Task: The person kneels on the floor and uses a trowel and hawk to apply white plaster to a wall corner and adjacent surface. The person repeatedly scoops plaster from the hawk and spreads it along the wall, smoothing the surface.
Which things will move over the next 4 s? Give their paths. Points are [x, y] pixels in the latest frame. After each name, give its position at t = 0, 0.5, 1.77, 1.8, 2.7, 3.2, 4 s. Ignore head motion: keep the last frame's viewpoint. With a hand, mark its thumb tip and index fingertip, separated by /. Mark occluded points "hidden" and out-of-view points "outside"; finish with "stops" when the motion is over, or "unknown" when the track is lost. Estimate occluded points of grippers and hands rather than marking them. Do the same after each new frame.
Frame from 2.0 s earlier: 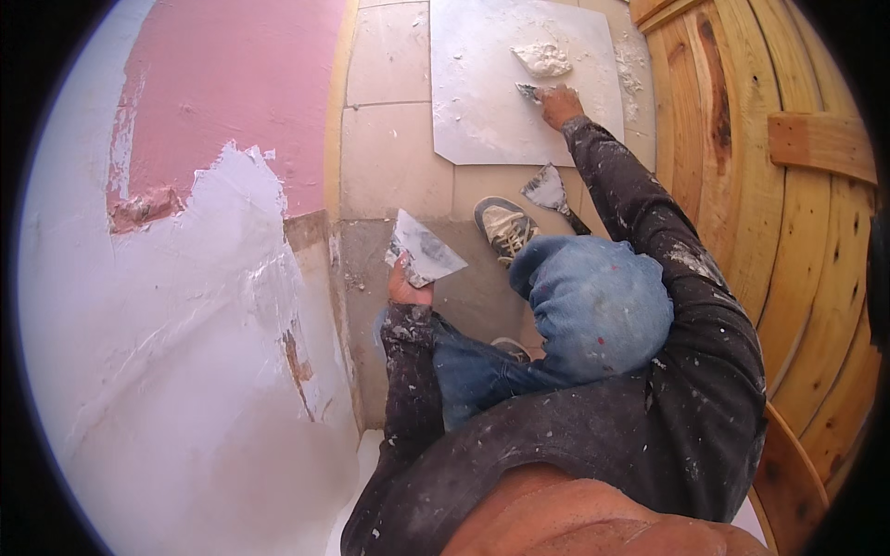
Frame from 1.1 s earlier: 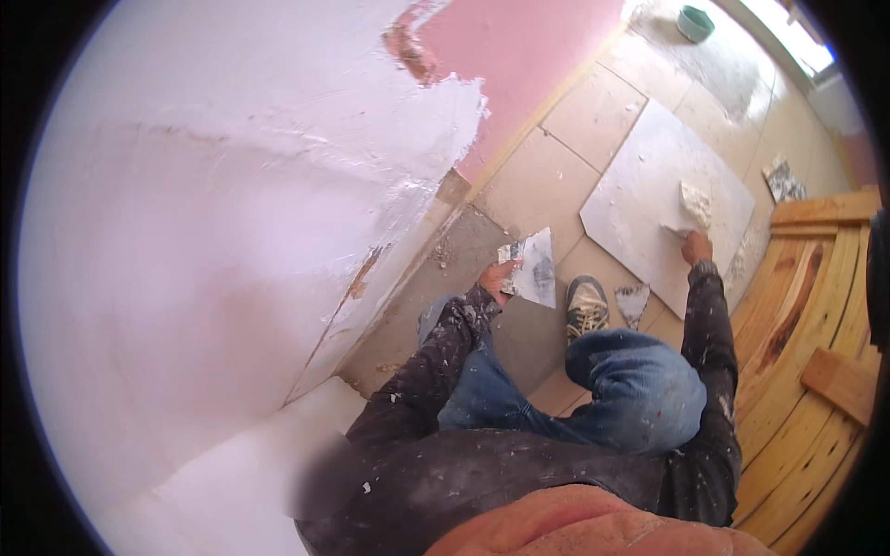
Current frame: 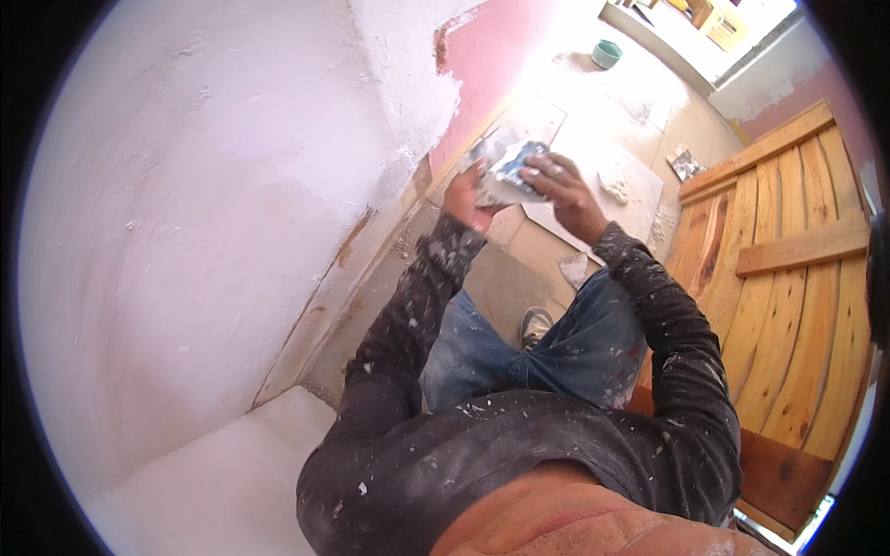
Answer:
wide metal plaster scraper: [494, 150] [381, 280] [400, 251] [399, 251] [384, 258] [331, 262] [402, 233]
plaster-stained metal scraper: [521, 167] hidden [509, 85] [512, 100] [529, 123] [449, 171] [449, 229]
left hand: [483, 167]/[500, 159] [341, 280]/[355, 252] [366, 253]/[380, 229] [365, 255]/[379, 231] [352, 267]/[359, 240] [323, 293]/[307, 271] [402, 276]/[401, 242]
right hand: [551, 189]/[525, 171] [430, 291]/[422, 294] [488, 111]/[477, 109] [492, 123]/[479, 121] [506, 135]/[504, 129] [478, 162]/[462, 161] [459, 210]/[438, 212]

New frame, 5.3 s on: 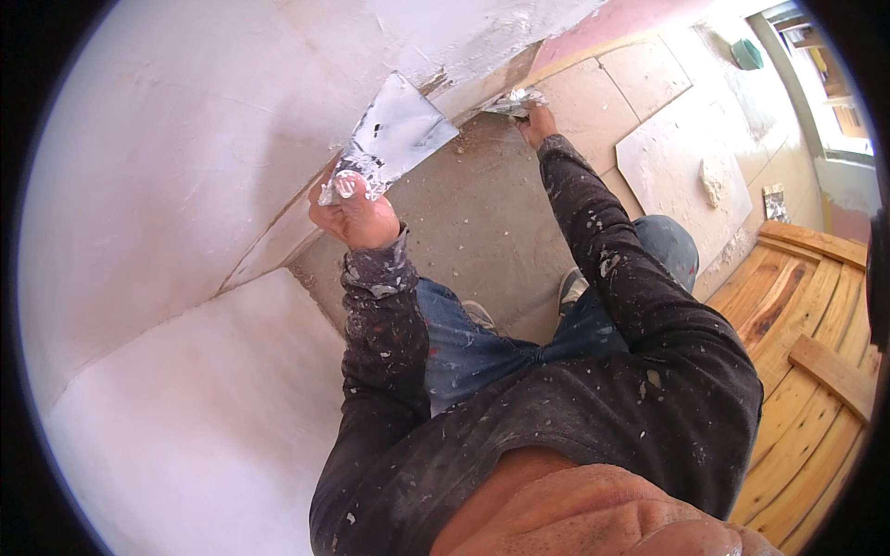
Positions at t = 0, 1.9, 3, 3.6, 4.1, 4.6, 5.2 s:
wide metal plaster scraper: [394, 135] [388, 123] [360, 130] [368, 106] [357, 114] [348, 125] [365, 114]
plaster-stained metal scraper: [513, 103] [582, 60] [552, 52] [542, 46] [519, 67] [567, 60] [522, 66]
left hand: [344, 178]/[327, 176] [349, 162]/[356, 164] [330, 164]/[346, 167] [348, 156]/[312, 153] [349, 156]/[300, 157] [345, 158]/[308, 155] [351, 154]/[315, 149]
right hand: [526, 101]/[522, 97] [591, 51]/[591, 42] [542, 68]/[542, 51] [527, 70]/[524, 57] [539, 82]/[533, 60] [547, 77]/[560, 51] [542, 83]/[537, 57]

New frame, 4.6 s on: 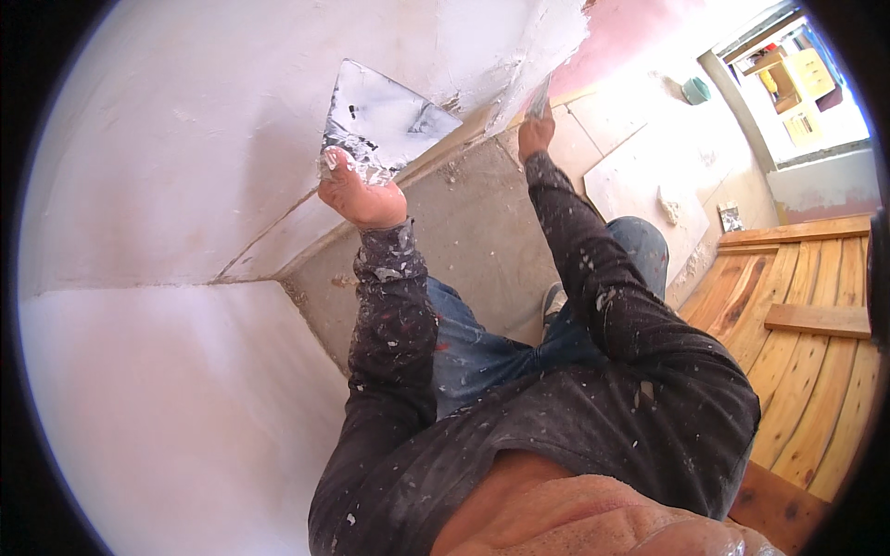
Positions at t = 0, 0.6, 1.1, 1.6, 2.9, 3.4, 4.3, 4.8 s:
wide metal plaster scraper: [378, 121] [391, 117] [394, 110] [374, 127] [375, 128] [385, 124] [373, 130] [368, 138]
plaster-stained metal scraper: [540, 101] [502, 106] [476, 142] [496, 151] [472, 170] [464, 175] [453, 172] [448, 172]
left hand: [369, 151]/[343, 139] [372, 150]/[345, 138] [379, 147]/[344, 135] [370, 157]/[324, 151] [371, 163]/[325, 149] [376, 153]/[331, 141] [364, 150]/[312, 152] [376, 159]/[333, 144]
right hand: [523, 116]/[534, 94] [519, 121]/[515, 99] [479, 162]/[481, 149] [505, 149]/[503, 143] [469, 184]/[471, 180] [459, 186]/[459, 178] [461, 176]/[462, 172] [463, 170]/[461, 162]

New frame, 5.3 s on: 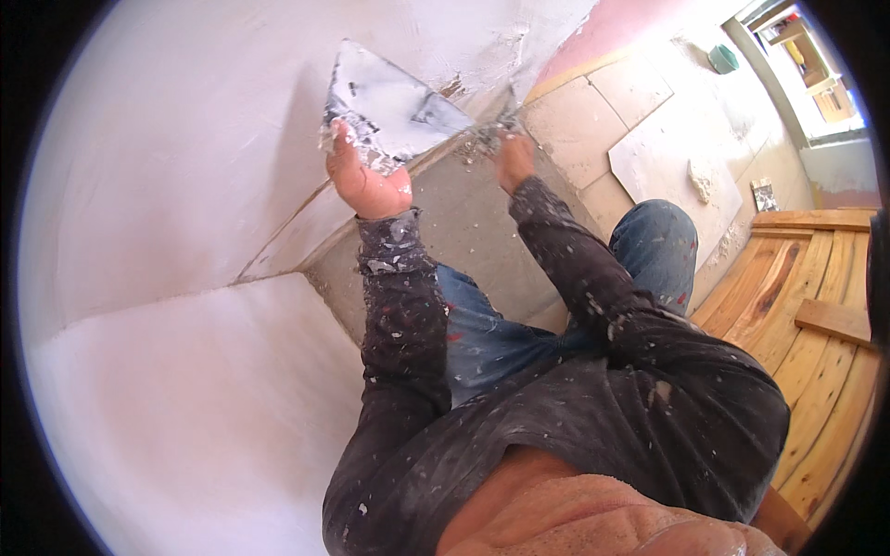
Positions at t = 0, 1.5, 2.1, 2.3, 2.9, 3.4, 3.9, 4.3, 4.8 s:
wide metal plaster scraper: [385, 108] [470, 93] [372, 106] [378, 103] [380, 106] [395, 96] [378, 109] [386, 107] [388, 103]
plaster-stained metal scraper: [499, 122] [577, 62] [493, 144] [498, 135] [487, 150] [478, 157] [485, 153] [479, 127] [498, 114]
left hand: [351, 128]/[346, 104] [451, 121]/[456, 88] [347, 140]/[355, 125] [355, 135]/[360, 124] [362, 137]/[357, 123] [364, 130]/[370, 116] [352, 139]/[356, 122] [353, 138]/[361, 120] [360, 131]/[368, 114]
right hand: [504, 129]/[499, 123] [611, 50]/[585, 43] [506, 145]/[503, 141] [508, 133]/[505, 130] [490, 159]/[490, 157] [477, 172]/[476, 164] [492, 171]/[488, 160] [468, 142]/[471, 137] [503, 133]/[499, 129]

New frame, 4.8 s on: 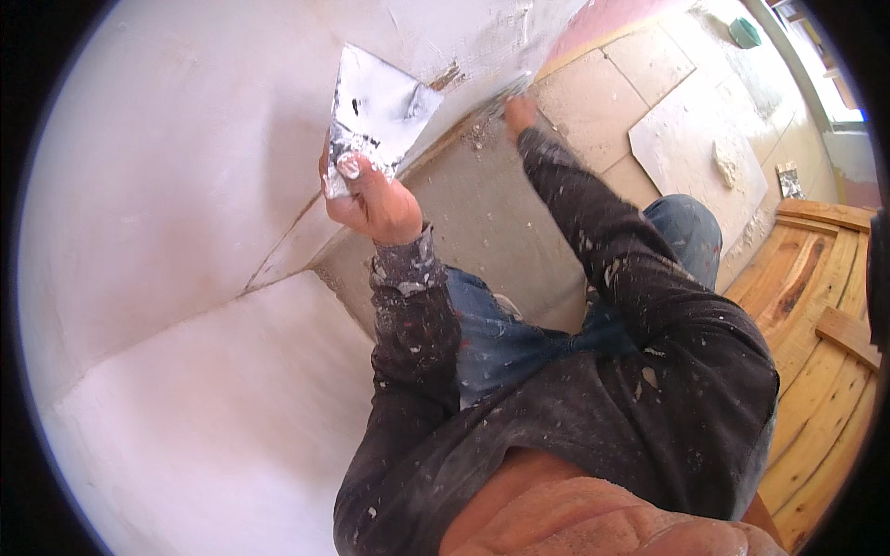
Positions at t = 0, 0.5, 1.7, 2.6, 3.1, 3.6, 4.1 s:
wide metal plaster scraper: [375, 113] [347, 128] [353, 124] [358, 117] [350, 125] [369, 111] [413, 121]
plaster-stained metal scraper: [506, 95] [466, 144] [460, 154] [452, 163] [486, 137] [514, 104] [495, 59]
left hand: [346, 153]/[356, 126] [320, 174]/[326, 140] [326, 171]/[333, 141] [328, 170]/[334, 140] [338, 155]/[347, 130] [346, 144]/[347, 122] [355, 132]/[371, 98]
right hand: [513, 114]/[508, 110] [472, 164]/[469, 153] [457, 166]/[458, 162] [448, 179]/[449, 175] [486, 141]/[488, 137] [534, 143]/[519, 125] [554, 81]/[490, 65]

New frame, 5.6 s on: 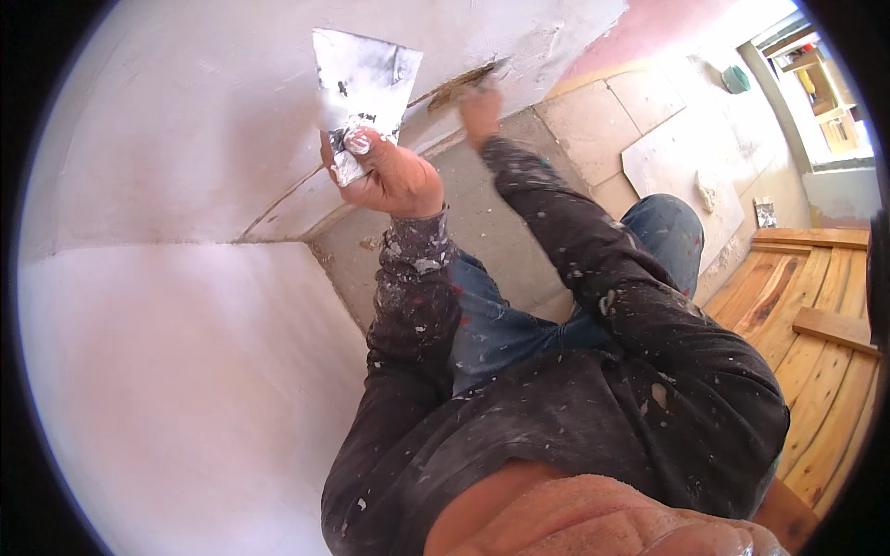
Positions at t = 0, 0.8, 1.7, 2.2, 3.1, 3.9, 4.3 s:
wide metal plaster scraper: [362, 96] [347, 89] [303, 147] [351, 132] [449, 121] [423, 132] [401, 123]
plaster-stained metal scraper: [473, 78] [477, 65] [679, 168] [666, 165] [541, 82] [464, 106] [474, 79]
left hand: [359, 124]/[344, 97] [336, 124]/[322, 98] [293, 175]/[274, 168] [333, 145]/[322, 147] [396, 120]/[428, 100] [385, 119]/[414, 94] [342, 126]/[374, 102]
right hand: [475, 96]/[484, 89] [470, 91]/[493, 74] [689, 181]/[691, 177] [672, 177]/[672, 176] [583, 105]/[564, 76] [521, 124]/[474, 111] [548, 105]/[495, 76]

